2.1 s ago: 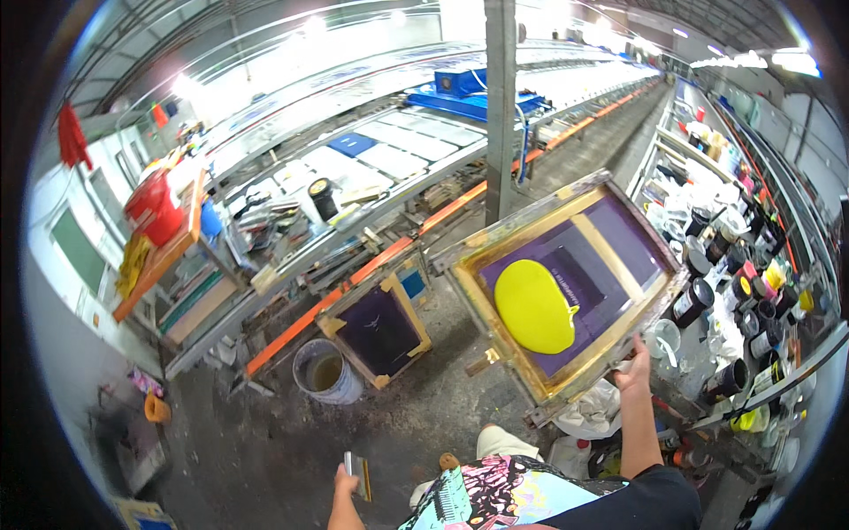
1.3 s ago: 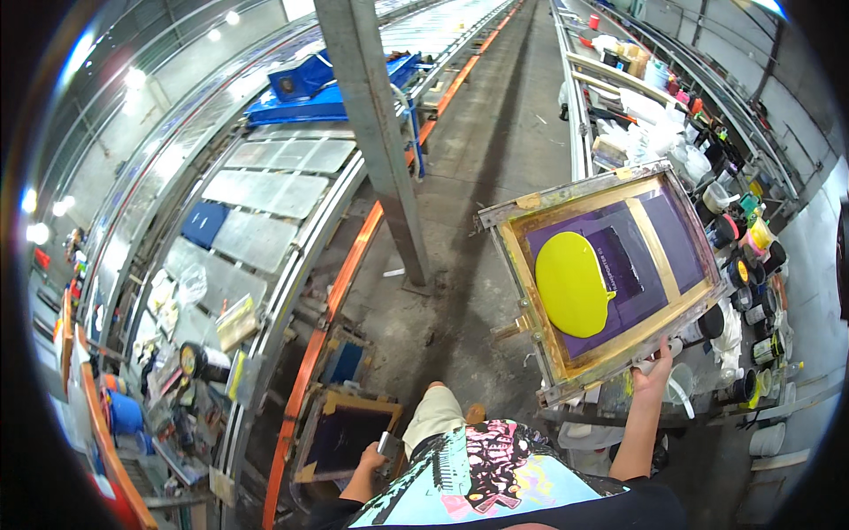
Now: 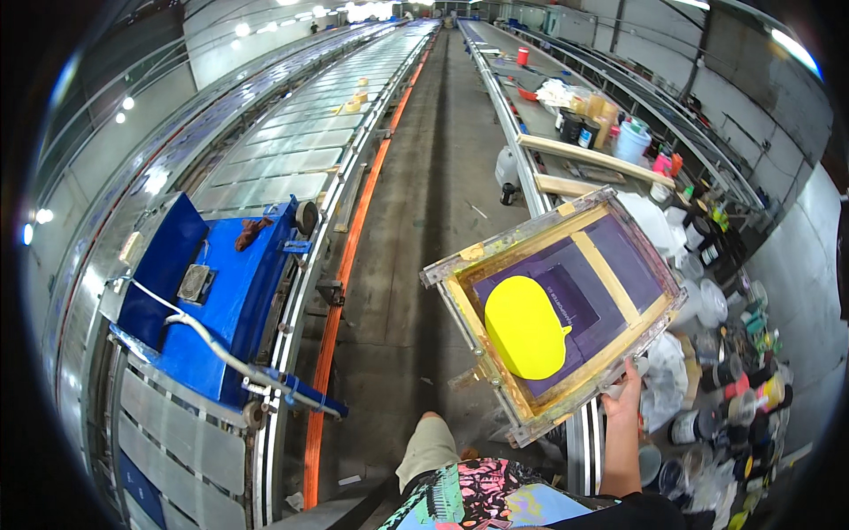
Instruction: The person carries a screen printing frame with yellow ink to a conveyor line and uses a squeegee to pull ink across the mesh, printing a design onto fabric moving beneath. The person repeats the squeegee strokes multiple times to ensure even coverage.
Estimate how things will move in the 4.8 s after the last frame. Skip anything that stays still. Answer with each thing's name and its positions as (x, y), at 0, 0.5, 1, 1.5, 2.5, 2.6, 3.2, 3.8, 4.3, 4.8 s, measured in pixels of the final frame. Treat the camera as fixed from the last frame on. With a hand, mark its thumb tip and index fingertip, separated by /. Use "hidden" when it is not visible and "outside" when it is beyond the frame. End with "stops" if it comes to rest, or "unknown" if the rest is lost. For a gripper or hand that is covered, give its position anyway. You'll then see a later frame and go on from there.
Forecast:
screen printing frame with yellow ink: (554, 307) (537, 259) (544, 236) (542, 202) (529, 168) (527, 162) (519, 143) (526, 139) (511, 111) (516, 108)
metal-handled squeegee: (373, 476) (386, 448) (373, 361) (379, 419) (380, 260) (379, 283) (390, 238) (399, 202) (398, 195) (397, 188)
left hand: (409, 497)/(408, 493) (397, 454)/(396, 451) (376, 366)/(375, 364) (396, 425)/(394, 426) (387, 264)/(386, 266) (387, 280)/(385, 284) (406, 276)/(403, 280) (397, 204)/(399, 203) (407, 227)/(406, 232) (402, 191)/(403, 193)
right hand: (630, 359)/(619, 355) (612, 297)/(603, 298) (608, 277)/(600, 280) (603, 224)/(596, 233) (572, 192)/(570, 199) (569, 185)/(567, 193) (560, 157)/(558, 165) (556, 153)/(555, 162) (545, 121)/(542, 127) (543, 117)/(542, 124)

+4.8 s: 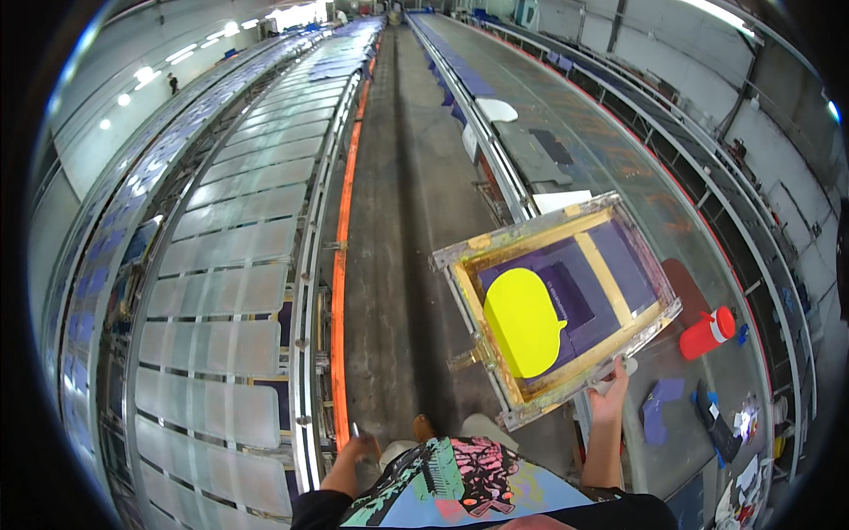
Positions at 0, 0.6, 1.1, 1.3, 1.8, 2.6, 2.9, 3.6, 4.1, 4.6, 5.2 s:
screen printing frame with yellow ink: (557, 303) (569, 290) (588, 290) (592, 296) (571, 263) (578, 219) (595, 208) (619, 200) (620, 203) (609, 190) (604, 244)
metal-handled squeegee: (363, 443) (344, 415) (328, 390) (325, 354) (347, 315) (411, 212) (466, 175) (581, 194) (605, 236) (582, 215) (613, 242)
left hand: (374, 453)/(374, 445) (356, 433)/(361, 428) (333, 402)/(341, 398) (326, 356)/(334, 352) (342, 317)/(347, 309) (402, 214)/(402, 201) (450, 168)/(452, 155) (550, 186)/(577, 193) (586, 243)/(607, 240) (574, 213)/(580, 212) (601, 234)/(610, 232)
right hand: (619, 358)/(610, 356) (611, 341)/(605, 339) (618, 343)/(612, 345) (621, 343)/(613, 343) (616, 306)/(610, 307) (639, 258)/(632, 271) (651, 256)/(646, 273) (683, 251)/(689, 244) (685, 249)/(685, 245) (675, 233)/(675, 231) (652, 283)/(653, 279)

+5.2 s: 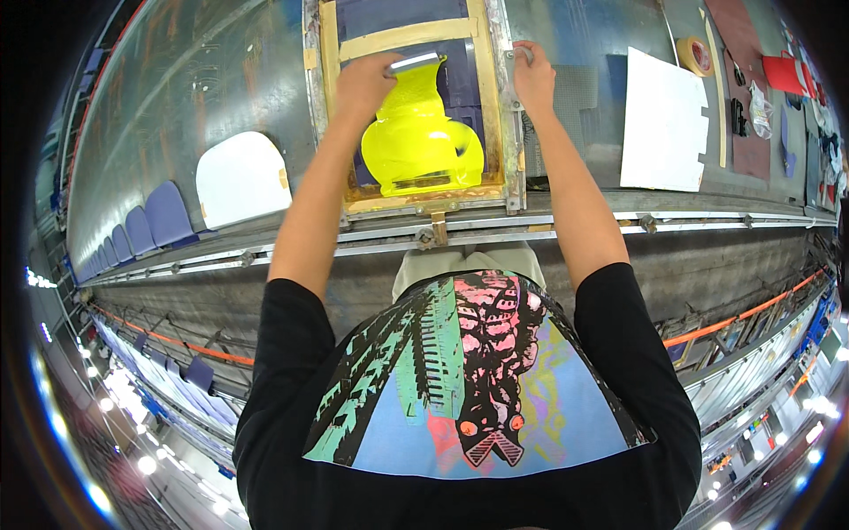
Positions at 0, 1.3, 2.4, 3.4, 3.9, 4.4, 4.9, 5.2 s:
screen printing frame with yellow ink: (411, 82) (424, 79) (387, 33) (359, 66) (358, 74) (366, 70) (246, 132) (109, 213)
metal-handled squeegee: (415, 69) (435, 163) (383, 124) (348, 69) (350, 132) (365, 129) (244, 221) (139, 276)
left hand: (390, 82)/(398, 65) (423, 186)/(439, 159) (371, 149)/(388, 121) (323, 90)/(338, 75) (331, 137)/(348, 119) (351, 137)/(369, 126) (242, 238)/(238, 216) (137, 295)/(133, 278)
right hand: (519, 51)/(516, 46) (541, 47)/(535, 42) (513, 11)/(508, 8) (490, 32)/(483, 30) (490, 37)/(485, 35) (503, 36)/(496, 33) (347, 67)/(347, 63) (147, 138)/(151, 132)

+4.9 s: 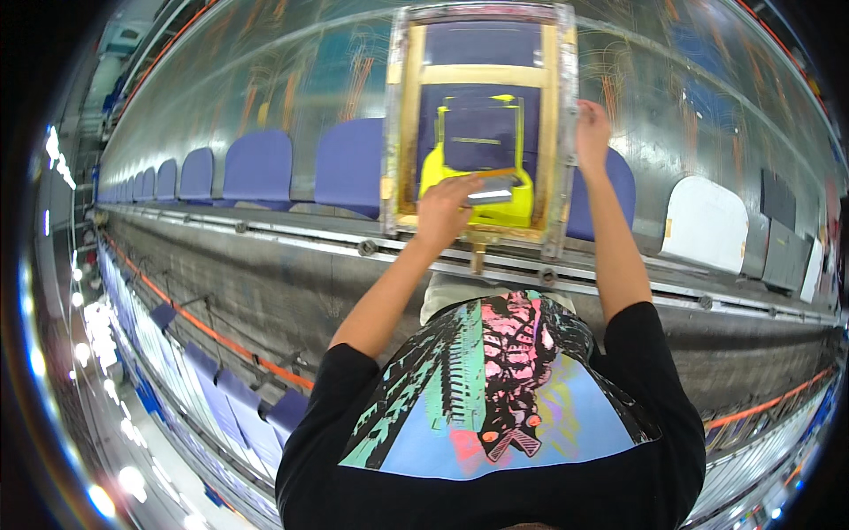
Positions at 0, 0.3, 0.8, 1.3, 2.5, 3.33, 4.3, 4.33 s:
screen printing frame with yellow ink: (479, 122) (311, 127) outside outside (576, 70) (537, 91) (554, 94) (557, 96)
metal-handled squeegee: (482, 188) (322, 207) outside (675, 7) (598, 120) (543, 81) (572, 145) (575, 148)
left hand: (468, 204)/(481, 182) (309, 226)/(307, 207) outside outside (588, 143)/(587, 119) (526, 86)/(533, 77) (559, 154)/(575, 140) (562, 158)/(578, 143)
right hand: (585, 103)/(580, 100) (418, 76)/(416, 74) (715, 4)/(706, 3) outside (672, 65)/(665, 64) (627, 77)/(621, 77) (644, 72)/(638, 72) (648, 71)/(642, 71)

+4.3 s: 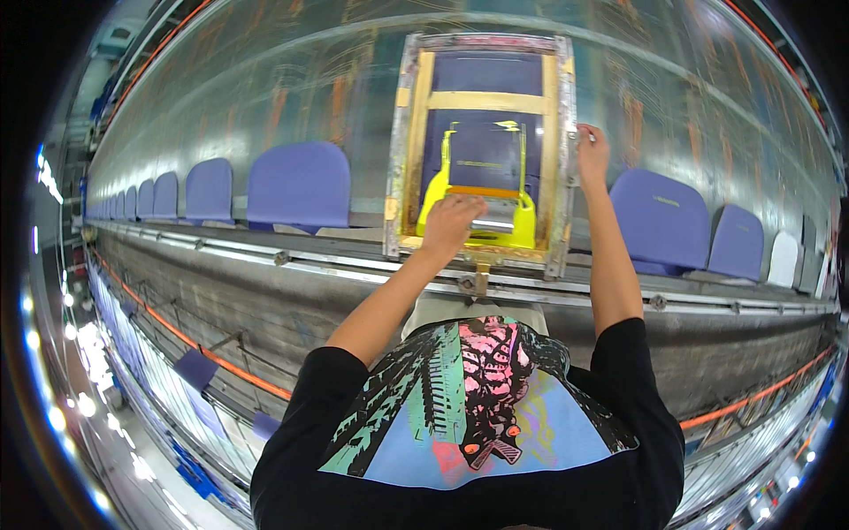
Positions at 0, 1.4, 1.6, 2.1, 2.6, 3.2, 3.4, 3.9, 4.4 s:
screen printing frame with yellow ink: (482, 148) (405, 146) (412, 149) (410, 145) (423, 143) (390, 132) (392, 146) stops
metal-handled squeegee: (482, 209) (402, 160) (404, 202) (406, 176) (410, 205) (386, 200) (376, 182) (385, 195) (385, 167)
left hand: (467, 218)/(484, 205) (387, 166)/(401, 159) (389, 198)/(405, 193) (393, 180)/(409, 173) (395, 218)/(405, 200) (372, 209)/(379, 198) (367, 186)/(373, 176) (370, 195)/(385, 188) (372, 171)/(386, 164)
right hand: (584, 125)/(580, 124) (501, 130)/(498, 129) (507, 132)/(505, 131) (507, 125)/(503, 125) (519, 129)/(516, 127) (483, 107)/(480, 108) (485, 121)/(481, 121) (484, 127)/(481, 126) (479, 121)/(477, 120)

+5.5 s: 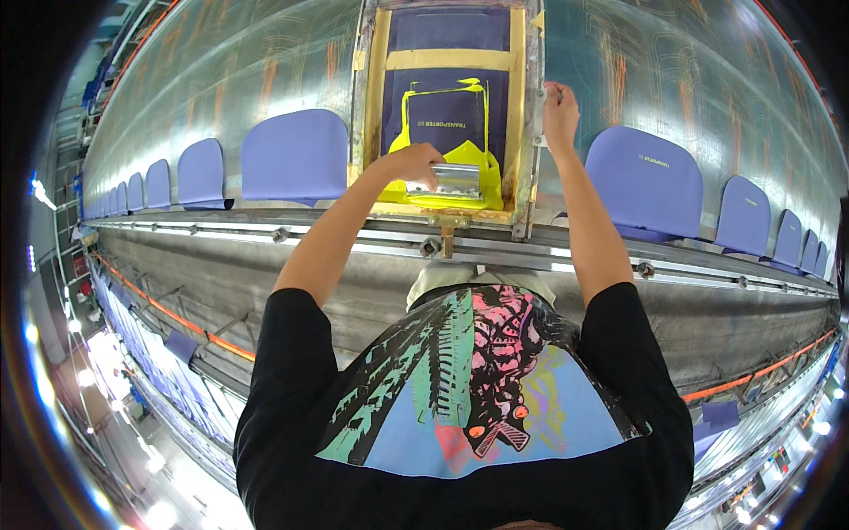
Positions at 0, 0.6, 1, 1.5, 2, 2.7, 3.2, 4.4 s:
screen printing frame with yellow ink: (446, 106) (442, 115) (442, 119) (476, 120) (432, 107) (424, 109) (424, 109) (395, 107)
metal-handled squeegee: (444, 183) (441, 139) (441, 104) (470, 184) (430, 155) (421, 94) (418, 105) (385, 162)
left hand: (431, 190)/(437, 175) (424, 146)/(441, 139) (421, 113)/(437, 106) (456, 188)/(470, 178) (419, 168)/(423, 150) (404, 101)/(415, 92) (403, 108)/(418, 102) (375, 176)/(382, 160)
right hand: (551, 88)/(546, 89) (547, 101)/(542, 101) (543, 104)/(538, 104) (579, 100)/(574, 99) (539, 85)/(537, 85) (528, 88)/(525, 89) (528, 89)/(525, 90) (498, 86)/(494, 87)

